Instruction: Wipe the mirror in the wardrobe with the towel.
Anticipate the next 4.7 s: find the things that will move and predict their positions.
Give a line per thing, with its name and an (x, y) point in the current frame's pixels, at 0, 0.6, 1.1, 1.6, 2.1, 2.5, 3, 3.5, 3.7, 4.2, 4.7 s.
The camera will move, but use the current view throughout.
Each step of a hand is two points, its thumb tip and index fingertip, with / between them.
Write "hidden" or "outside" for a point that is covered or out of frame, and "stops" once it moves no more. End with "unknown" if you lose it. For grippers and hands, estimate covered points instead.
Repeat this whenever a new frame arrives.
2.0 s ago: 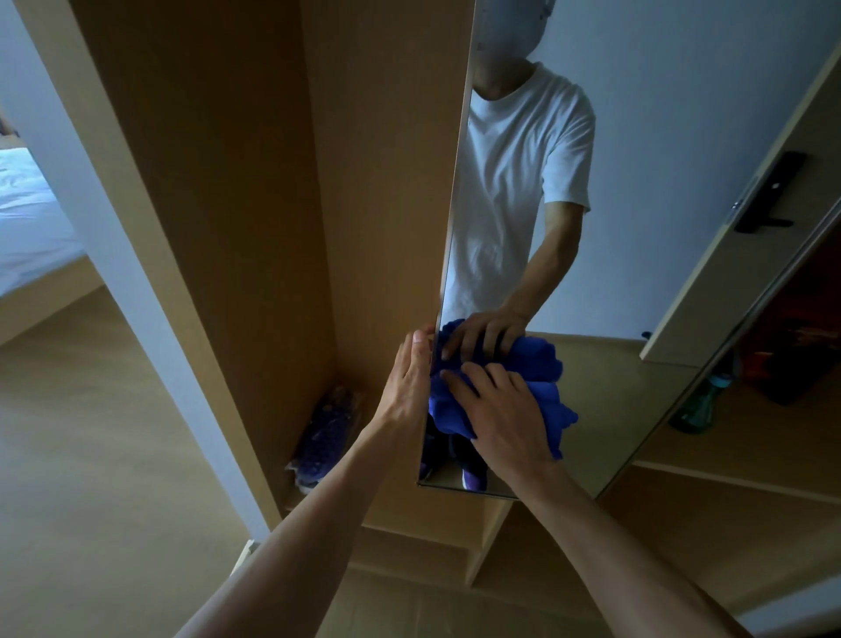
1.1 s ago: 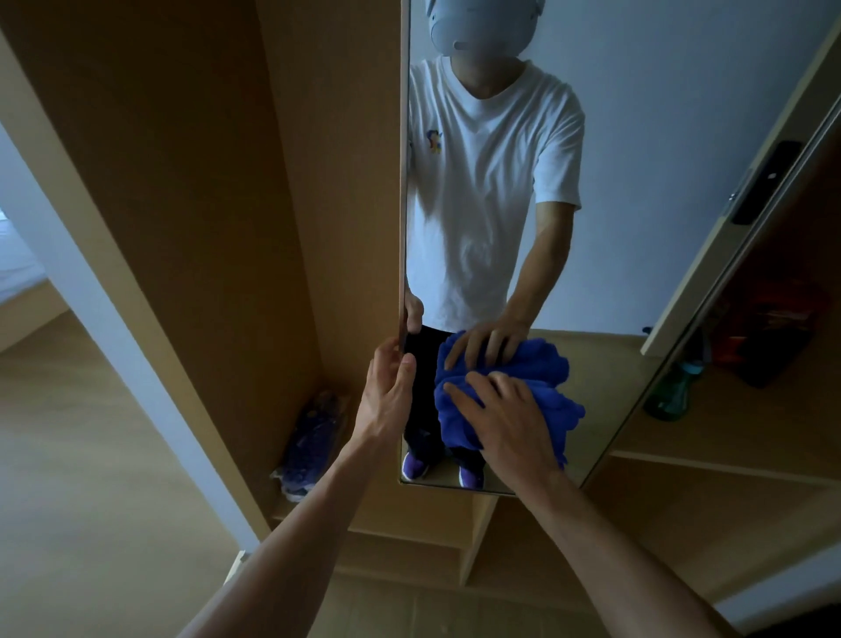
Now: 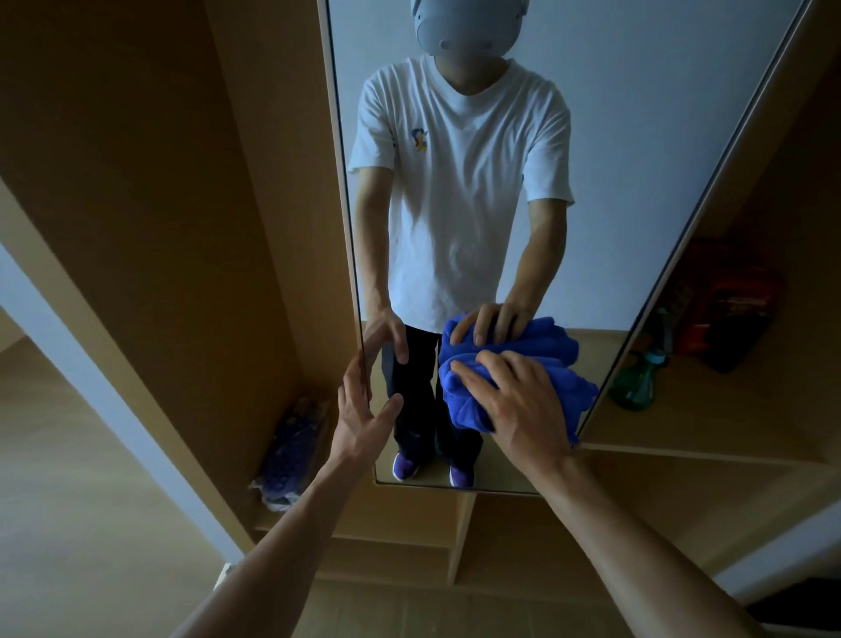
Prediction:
blue towel: (515, 392) (564, 372) (575, 407) (586, 411) (597, 380) (577, 377) (478, 379) (374, 382) (417, 383) (567, 387) (596, 389)
left hand: (401, 400)/(368, 357) (413, 401)/(356, 361) (414, 404)/(355, 364) (412, 402)/(353, 368) (415, 393)/(360, 360) (402, 397)/(364, 360) unknown
right hand: (486, 396)/(463, 362) (542, 366)/(521, 331) (548, 404)/(523, 376) (572, 411)/(559, 370) (601, 378)/(610, 356) (577, 376)/(590, 357) unknown

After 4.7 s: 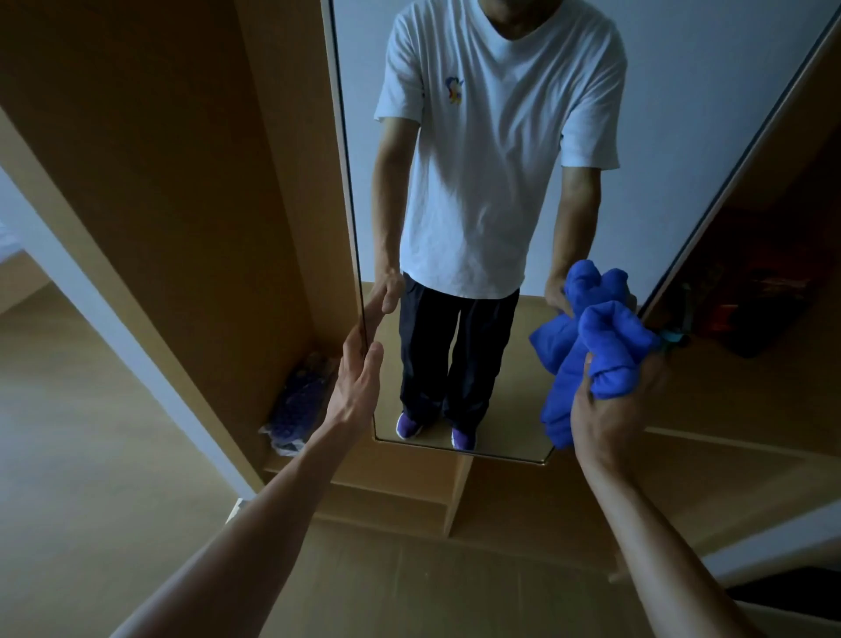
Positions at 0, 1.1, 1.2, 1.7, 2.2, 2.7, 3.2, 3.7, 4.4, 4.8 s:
blue towel: (602, 362) (422, 374) (420, 378) (417, 419) (433, 395) (445, 414) (472, 419) (503, 409) (539, 408) (555, 414)
left hand: (378, 341)/(365, 317) (349, 339)/(374, 346) (350, 340)/(373, 352) (351, 343)/(374, 346) (350, 352)/(377, 349) (354, 363)/(369, 361) (367, 374)/(367, 366) (394, 402)/(365, 366) (404, 405)/(362, 364) (402, 408)/(363, 366)
right hand: (593, 361)/(628, 344) (400, 389)/(389, 335) (402, 388)/(386, 339) (394, 424)/(381, 388) (408, 392)/(400, 357) (420, 419)/(407, 384) (449, 419)/(434, 383) (478, 407)/(463, 375) (513, 405)/(500, 369) (528, 406)/(516, 375)

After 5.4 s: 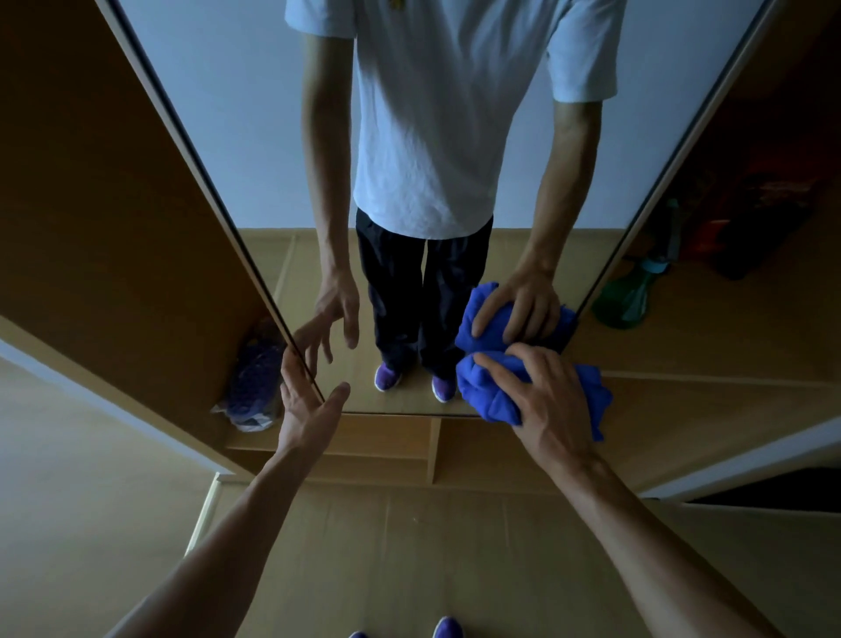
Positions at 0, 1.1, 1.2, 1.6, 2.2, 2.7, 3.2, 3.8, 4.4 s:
blue towel: (528, 389) (549, 377) (558, 373) (514, 369) (349, 371) (315, 378) (490, 380) (492, 385) (341, 379)
left hand: (347, 386)/(291, 342) (347, 388)/(296, 345) (348, 387)/(295, 345) (328, 392)/(295, 344) (283, 416)/(304, 352) (290, 419)/(304, 352) (313, 412)/(296, 341) (315, 418)/(298, 346) (309, 424)/(301, 353)
right hand: (504, 387)/(488, 350) (551, 379)/(558, 370) (562, 379)/(570, 360) (498, 376)/(525, 369) (347, 402)/(365, 353) (327, 398)/(334, 353) (492, 405)/(511, 368) (484, 374)/(487, 378) (335, 390)/(341, 350)

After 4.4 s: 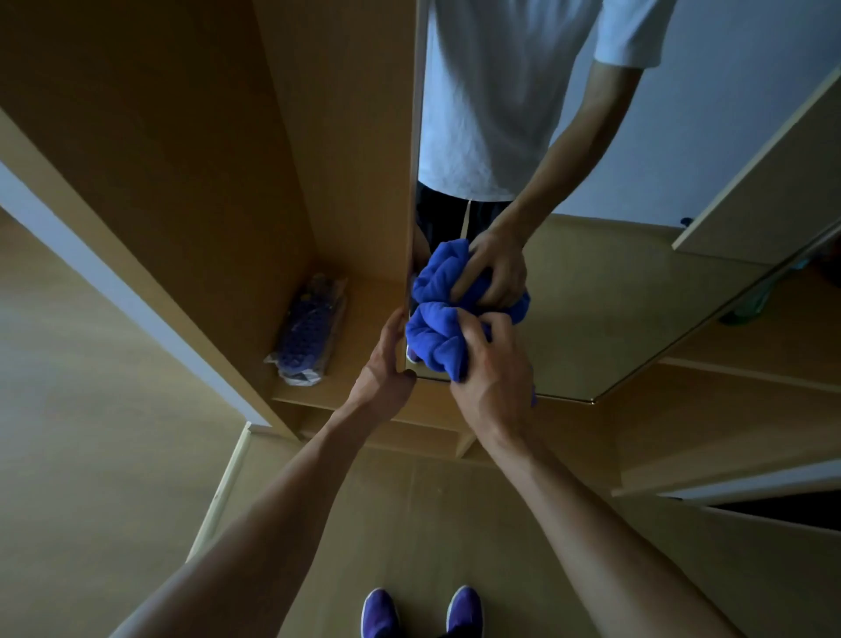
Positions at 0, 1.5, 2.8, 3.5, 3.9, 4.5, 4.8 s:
blue towel: (457, 342) (477, 348) (471, 349) (480, 375) (522, 362) (508, 388) (577, 359)
left hand: (405, 383)/(400, 312) (406, 348)/(408, 314) (392, 359)/(407, 330) (399, 372)/(415, 363) (407, 374)/(400, 335) (438, 376)/(401, 338) (451, 375)/(401, 337)
right hand: (449, 352)/(459, 312) (459, 352)/(454, 319) (444, 351)/(435, 330) (459, 371)/(448, 349) (497, 361)/(489, 339) (489, 380)/(475, 361) (557, 357)/(549, 330)

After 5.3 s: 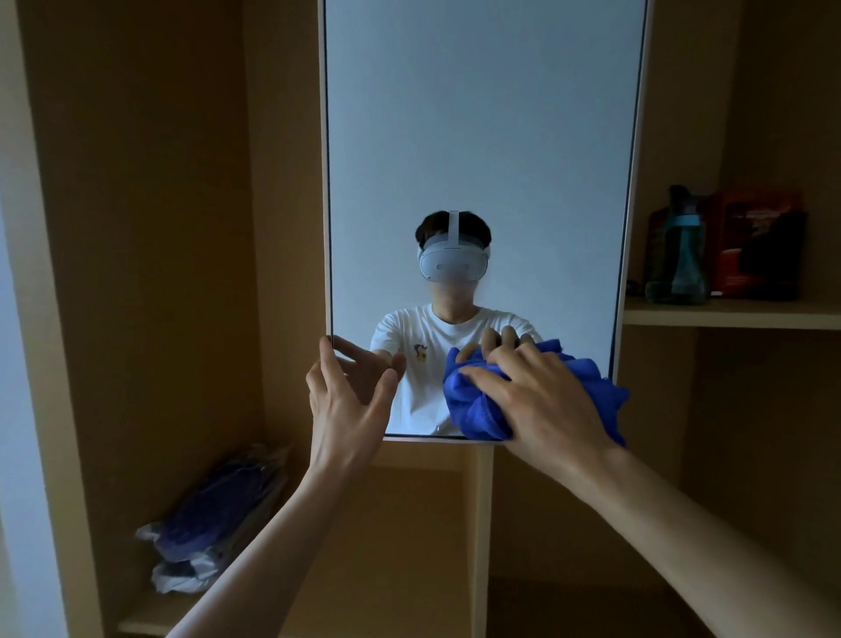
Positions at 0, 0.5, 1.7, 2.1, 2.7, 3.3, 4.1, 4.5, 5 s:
blue towel: (528, 397) (588, 294) (587, 373) (464, 362) (359, 363) (588, 353) (417, 391) (394, 444) (455, 380)
left hand: (389, 372)/(324, 334) (394, 374)/(319, 333) (364, 377)/(324, 343) (332, 367)/(326, 342) (316, 360)/(335, 350) (329, 372)/(323, 346) (297, 372)/(330, 359) (308, 376)/(338, 370) (328, 394)/(334, 381)
right hand: (495, 404)/(471, 367) (567, 302)/(545, 259) (592, 366)/(618, 344) (468, 354)/(484, 330) (352, 351)/(375, 313) (599, 339)/(605, 327) (399, 393)/(385, 348) (356, 459)/(344, 415) (432, 382)/(412, 346)

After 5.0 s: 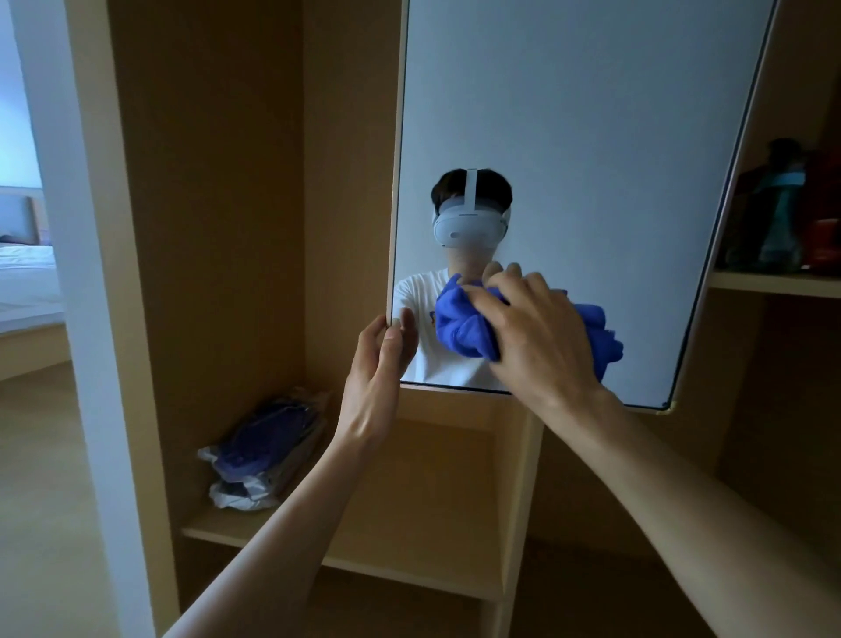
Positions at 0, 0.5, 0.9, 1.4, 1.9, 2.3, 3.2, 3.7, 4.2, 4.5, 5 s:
blue towel: (520, 329) (516, 391) (587, 331) (592, 407) (657, 348) (652, 412) (647, 398) (469, 380) (392, 375) (492, 384) (664, 404)
left hand: (392, 333)/(394, 323) (391, 333)/(393, 321) (421, 342)/(386, 319) (432, 363)/(387, 340) (461, 386)/(386, 348) (456, 391)/(387, 349) (435, 378)/(382, 344) (384, 358)/(393, 343) (353, 343)/(403, 347) (390, 346)/(395, 340) (431, 373)/(383, 341)
right hand: (496, 330)/(479, 292) (482, 399)/(460, 364) (554, 322)/(540, 290) (556, 407)/(537, 377) (627, 343)/(617, 308) (622, 405)/(614, 368) (643, 407)/(657, 377) (476, 382)/(487, 349) (390, 369)/(407, 333) (500, 384)/(504, 348) (667, 407)/(677, 383)

